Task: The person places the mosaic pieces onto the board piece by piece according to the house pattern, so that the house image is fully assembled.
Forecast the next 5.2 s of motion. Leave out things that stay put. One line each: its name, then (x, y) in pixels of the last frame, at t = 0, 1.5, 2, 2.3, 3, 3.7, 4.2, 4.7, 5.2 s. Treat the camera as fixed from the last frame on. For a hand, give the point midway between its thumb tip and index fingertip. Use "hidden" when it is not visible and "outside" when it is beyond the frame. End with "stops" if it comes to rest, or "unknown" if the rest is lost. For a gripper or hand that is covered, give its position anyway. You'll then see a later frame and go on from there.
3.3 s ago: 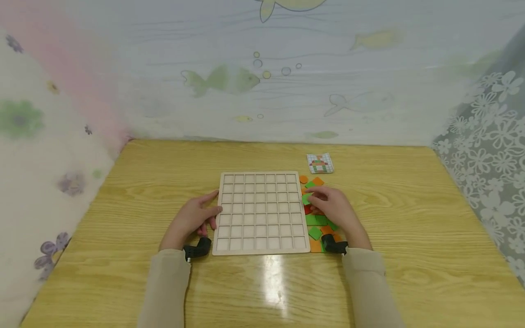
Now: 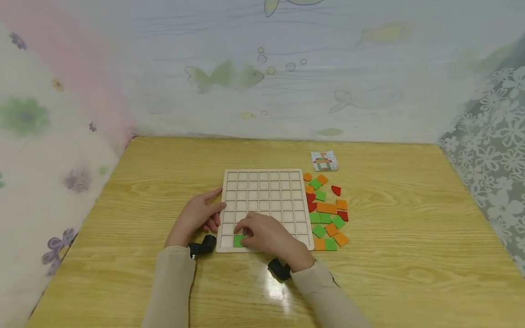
green square tile: (321, 196) (321, 196) (321, 195) (320, 195) (320, 194) (320, 197) (320, 194) (313, 196) (296, 200)
right hand: (236, 238) (278, 203) (295, 196) (304, 195) (318, 195) (317, 195) (315, 191) (307, 192) (291, 198)

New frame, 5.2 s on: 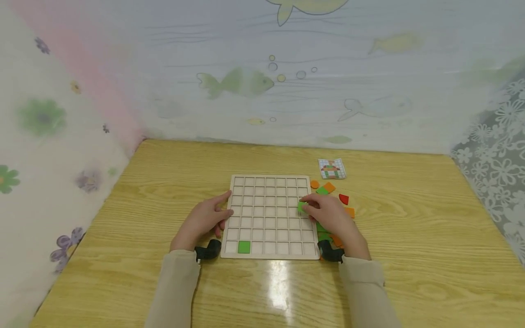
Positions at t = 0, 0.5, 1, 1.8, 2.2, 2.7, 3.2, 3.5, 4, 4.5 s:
green square tile: (303, 208) (288, 214) (277, 218) (255, 230) (247, 231) stops
right hand: (298, 205) (284, 213) (274, 218) (253, 228) (246, 230) (244, 230) (244, 230) (244, 231) (244, 232) (250, 225)

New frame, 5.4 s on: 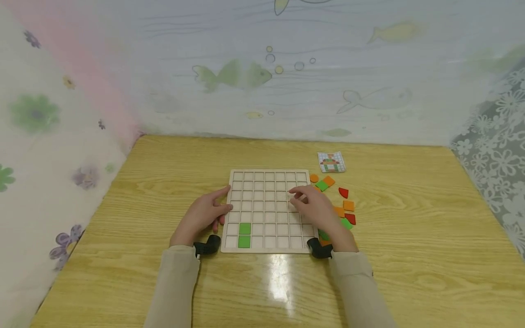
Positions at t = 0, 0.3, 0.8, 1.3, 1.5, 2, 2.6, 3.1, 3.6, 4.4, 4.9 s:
green square tile: (322, 186) (322, 186) (322, 186) (323, 188) (326, 191) (326, 193) (326, 192) (326, 189) (316, 191) (299, 196) (292, 201)
right hand: (287, 196) (297, 188) (316, 186) (317, 189) (321, 190) (322, 193) (321, 193) (320, 187) (311, 188) (295, 196) (289, 199)

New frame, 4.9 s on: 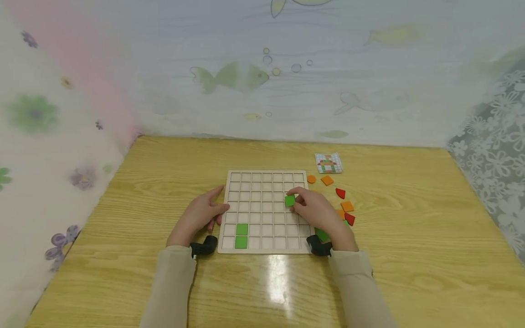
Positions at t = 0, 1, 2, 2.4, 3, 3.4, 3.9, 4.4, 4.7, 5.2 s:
green square tile: (290, 201) (274, 206) (256, 212) (248, 213) (244, 216) stops
right hand: (287, 200) (271, 206) (253, 210) (247, 211) (242, 215) (242, 217) (242, 217) (249, 209) (258, 205) (276, 197)

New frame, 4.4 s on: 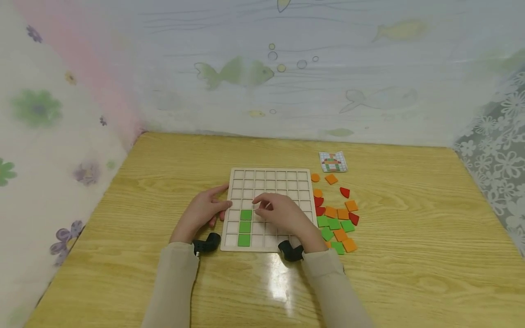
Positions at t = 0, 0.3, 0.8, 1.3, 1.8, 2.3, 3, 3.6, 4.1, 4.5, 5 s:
right hand: (252, 207) (261, 204) (279, 196) (293, 191) (315, 186) (327, 189) (352, 200) (350, 205) (351, 203) (352, 204) (353, 198)

